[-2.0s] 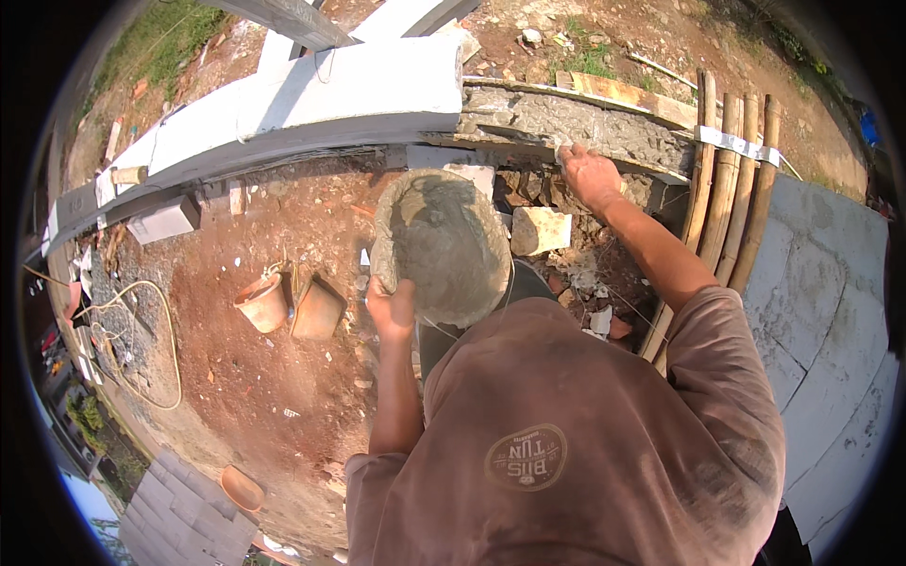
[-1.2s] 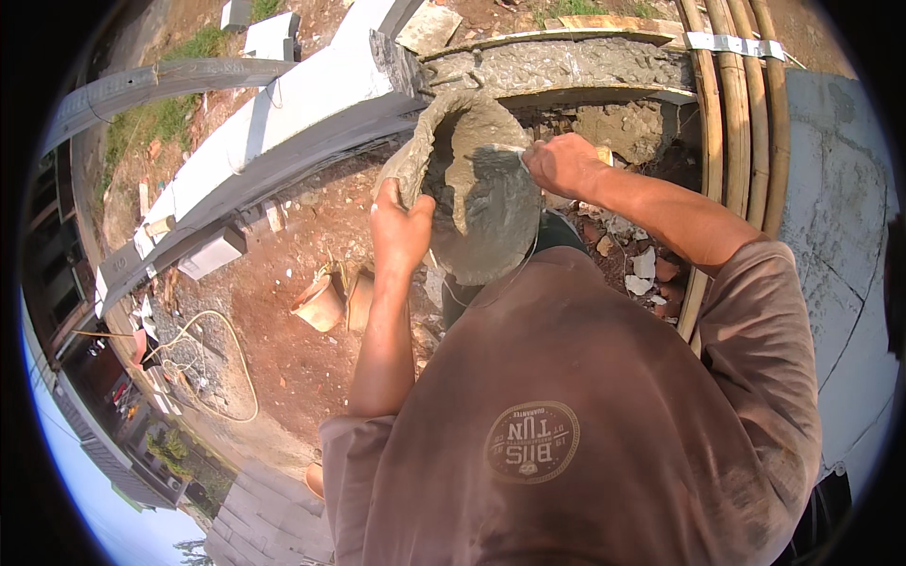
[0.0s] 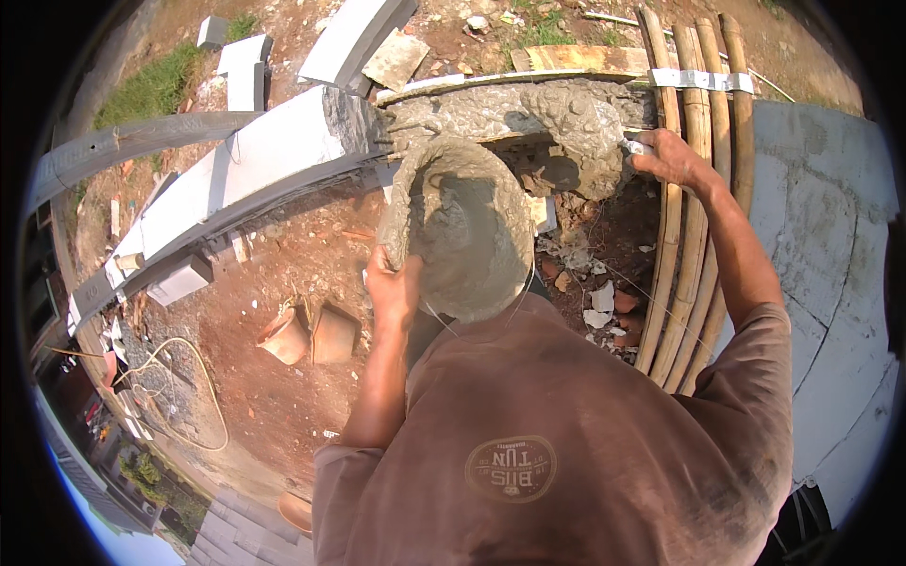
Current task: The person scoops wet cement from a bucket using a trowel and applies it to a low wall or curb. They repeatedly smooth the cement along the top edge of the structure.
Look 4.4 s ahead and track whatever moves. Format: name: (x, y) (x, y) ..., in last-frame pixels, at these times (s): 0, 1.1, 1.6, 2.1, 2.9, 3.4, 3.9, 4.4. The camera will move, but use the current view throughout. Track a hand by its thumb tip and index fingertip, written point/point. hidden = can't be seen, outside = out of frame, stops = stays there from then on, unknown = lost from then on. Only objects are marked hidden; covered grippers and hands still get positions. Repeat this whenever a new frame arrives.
gray cement-coated bucket: (457, 229) (447, 228) (459, 227) (479, 230) (431, 321) (521, 201) (489, 53) (446, 59)
pointed masonry trowel: (602, 134) (606, 100) (604, 129) (470, 207) (507, 253) (467, 237) (605, 121) (607, 121)
left hand: (413, 257)/(406, 243) (401, 267)/(392, 254) (414, 258)/(408, 246) (434, 252)/(429, 235) (404, 299)/(398, 277) (450, 176)/(448, 163) (404, 48)/(392, 34) (345, 57)/(309, 47)
right hand: (633, 158)/(639, 153) (647, 128)/(641, 114) (637, 181)/(639, 163) (484, 261)/(489, 253) (511, 292)/(520, 281) (478, 282)/(483, 265) (588, 155)/(590, 150) (602, 124)/(586, 118)

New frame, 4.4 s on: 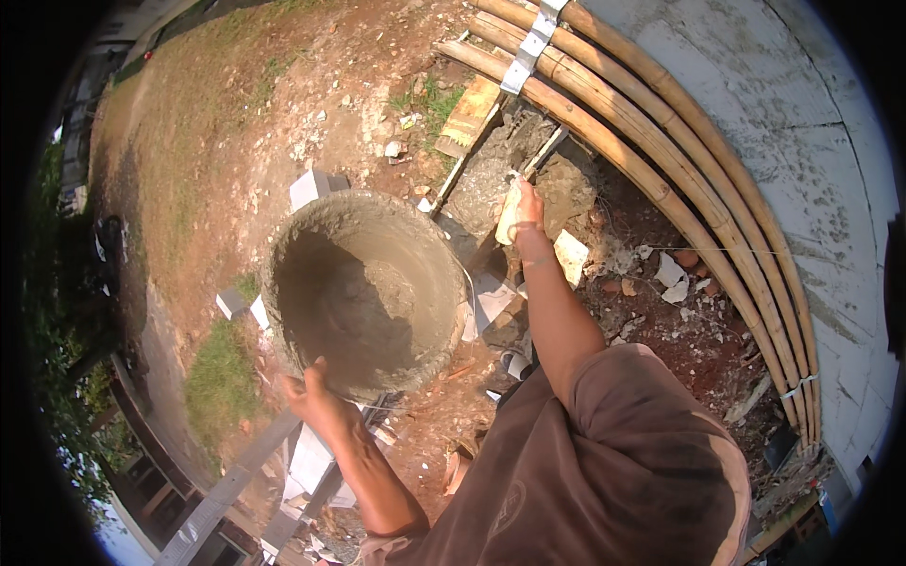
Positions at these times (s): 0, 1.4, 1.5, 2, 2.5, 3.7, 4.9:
gray cement-coated bucket: (365, 294) (454, 313) (465, 310) (455, 266) (354, 258) (380, 293) (463, 382)
pointed masonry trowel: (521, 167) (479, 207) (495, 208) (450, 315) (517, 168) (494, 231) (481, 297)
left hand: (315, 363)/(295, 363) (400, 324)/(382, 310) (427, 315)/(406, 299) (387, 292)/(377, 287) (302, 308)/(290, 326) (330, 339)/(321, 351) (402, 375)/(381, 367)
right hand: (519, 176)/(506, 182) (517, 250)/(517, 240) (523, 247)/(526, 238) (483, 341)/(493, 333) (517, 210)/(522, 208) (536, 282)/(540, 276) (530, 331)/(531, 314)

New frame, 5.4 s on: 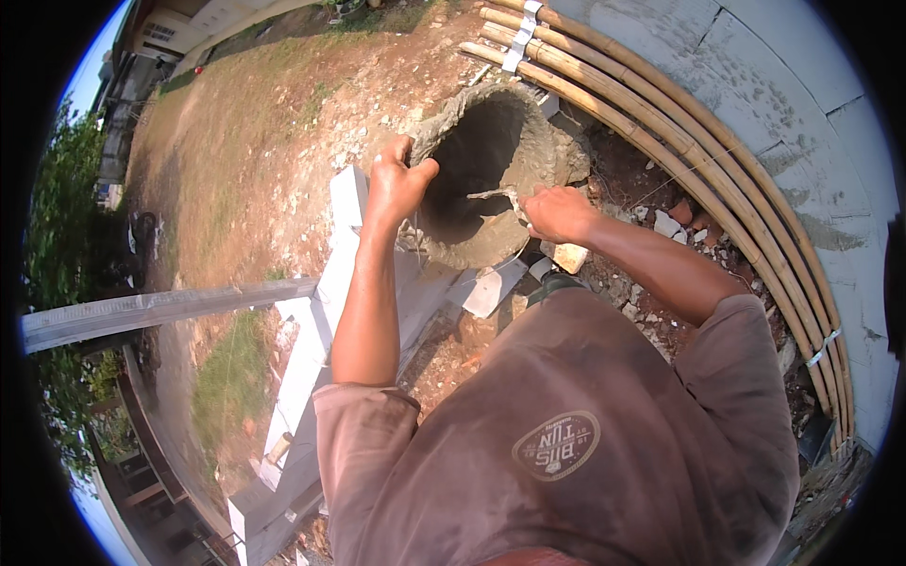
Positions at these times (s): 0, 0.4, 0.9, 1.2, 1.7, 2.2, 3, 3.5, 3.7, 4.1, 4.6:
gray cement-coated bucket: (474, 174) (481, 177) (466, 152) (419, 134) (373, 151) (385, 146) (375, 152) (323, 199) (312, 253) (314, 330) (339, 432)
pointed masonry trowel: (495, 195) (513, 144) (463, 201) (484, 133) (521, 118) (547, 107) (539, 76) (544, 83) (524, 95) (533, 97) (484, 145)
left hand: (428, 164)/(413, 161) (459, 141)/(444, 128) (421, 154)/(411, 155) (374, 139)/(369, 140) (323, 172)/(311, 177) (336, 177)/(322, 183) (329, 190)/(316, 194) (253, 263)/(228, 304) (225, 341)/(209, 390) (236, 464)/(224, 479) (312, 511)/(303, 539)
right hand: (537, 215)/(535, 205) (533, 167)/(539, 164) (489, 214)/(494, 222) (514, 162)/(516, 164) (521, 117)/(513, 128) (558, 110)/(560, 127) (567, 78)/(574, 76) (571, 80)/(576, 82) (555, 90)/(557, 92) (560, 93)/(562, 91) (518, 144)/(518, 134)

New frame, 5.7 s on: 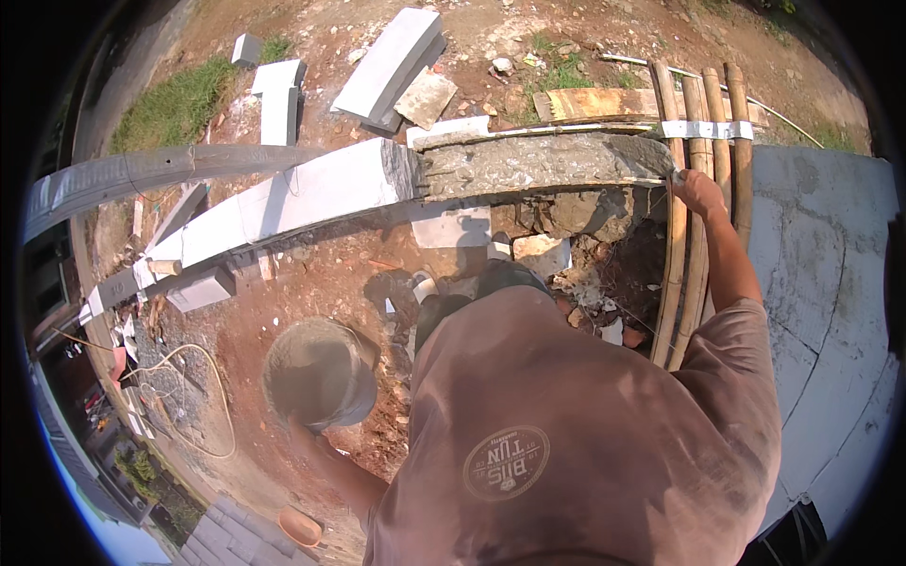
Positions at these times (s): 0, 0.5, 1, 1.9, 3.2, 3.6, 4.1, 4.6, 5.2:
gray cement-coated bucket: (320, 374) (320, 341) (304, 335) (273, 333) (290, 355) (336, 315) (313, 339) (357, 417) (441, 441)
pointed masonry trowel: (651, 160) (671, 156) (640, 157) (318, 330) (324, 325) (379, 342) (616, 182) (655, 208) (456, 247)
left hand: (292, 409)/(293, 410) (291, 369)/(289, 370) (278, 360)/(274, 362) (243, 346)/(242, 352) (275, 359)/(260, 363) (281, 338)/(274, 348) (281, 368)/(280, 371) (348, 440)/(354, 443) (430, 465)/(443, 474)
right hand: (674, 186)/(684, 182) (673, 205)/(683, 201) (615, 198)/(631, 202) (347, 367)/(362, 347) (351, 354)/(354, 341) (423, 365)/(429, 357) (617, 231)/(629, 214) (645, 246)/(652, 244) (545, 279)/(561, 273)

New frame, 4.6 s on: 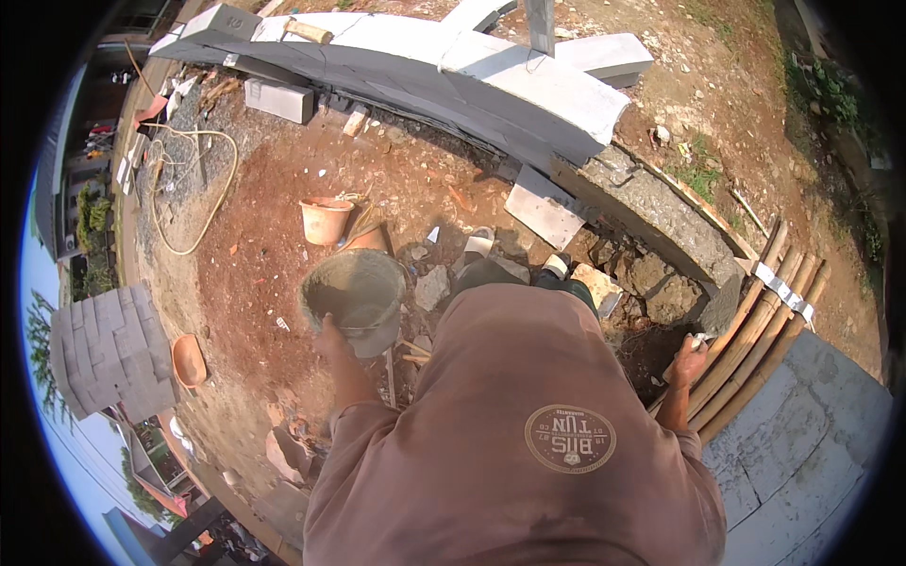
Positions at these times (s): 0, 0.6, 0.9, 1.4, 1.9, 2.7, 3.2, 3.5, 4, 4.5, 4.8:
gray cement-coated bucket: (354, 299) (397, 379) (366, 359) (342, 357) (395, 404) (415, 364) (415, 361) (419, 371) (456, 362) (377, 467) (362, 503)
pointed masonry trowel: (716, 314) (577, 223) (483, 178) (335, 155) (338, 156) (377, 191) (352, 193) (309, 185) (233, 163) (177, 264) (190, 357)
orange plastic bucket: (326, 219) (326, 219) (326, 219) (326, 219) (326, 219) (345, 226) (313, 230) (293, 237) (272, 213) (224, 304) (228, 386)
cement-stained tan bucket: (368, 241) (368, 241) (368, 241) (368, 241) (368, 241) (363, 256) (339, 265) (306, 240) (259, 196) (227, 300) (220, 394)
left hand: (330, 312)/(329, 320) (371, 393)/(374, 410) (357, 383)/(366, 394) (337, 384)/(347, 391) (384, 435)/(396, 444) (391, 386)/(400, 395) (404, 386)/(417, 394) (416, 398)/(439, 406) (465, 394)/(491, 396) (387, 480)/(399, 480) (366, 515)/(380, 517)
right hand: (691, 336)/(695, 339) (613, 302)/(625, 307) (501, 215)/(513, 213) (353, 178)/(362, 172) (343, 175)/(352, 175) (386, 205)/(394, 202) (358, 205)/(362, 207) (319, 205)/(325, 202) (250, 164)/(256, 157) (193, 261)/(194, 253) (202, 353)/(203, 353)

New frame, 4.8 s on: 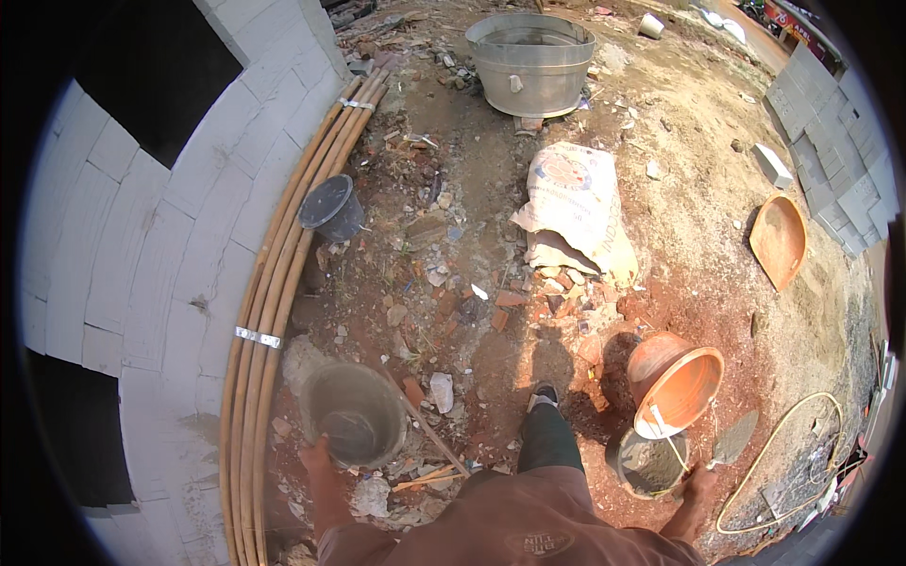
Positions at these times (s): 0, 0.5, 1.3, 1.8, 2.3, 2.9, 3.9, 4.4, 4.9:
gray cement-coated bucket: (353, 415) (330, 450) (288, 164) (324, 103) (349, 36) (368, 0) outside (472, 18) (477, 20)
pointed masonry trowel: (729, 443) (742, 264) (626, 98) (630, 79) (613, 67) outside (501, 20) (505, 64) (500, 54)
orange plastic bucket: (674, 383) (640, 244) (552, 84) (582, 59) (559, 51) hidden hidden hidden hidden
cement-stained tan bucket: (648, 460) (665, 319) (543, 93) (538, 66) (497, 49) hidden hidden hidden hidden
left hand: (326, 436)/(316, 435) (293, 461)/(277, 473) (258, 163)/(253, 177) (303, 96)/(297, 108) (332, 31)/(328, 38) outside outside (472, 7)/(467, 8) (479, 10)/(475, 12)
right hand: (700, 464)/(694, 472) (715, 292)/(716, 296) (604, 114)/(603, 118) (609, 85)/(605, 88) (596, 72)/(592, 81) outside (485, 17)/(485, 24) (491, 61)/(491, 67) (488, 52)/(489, 57)

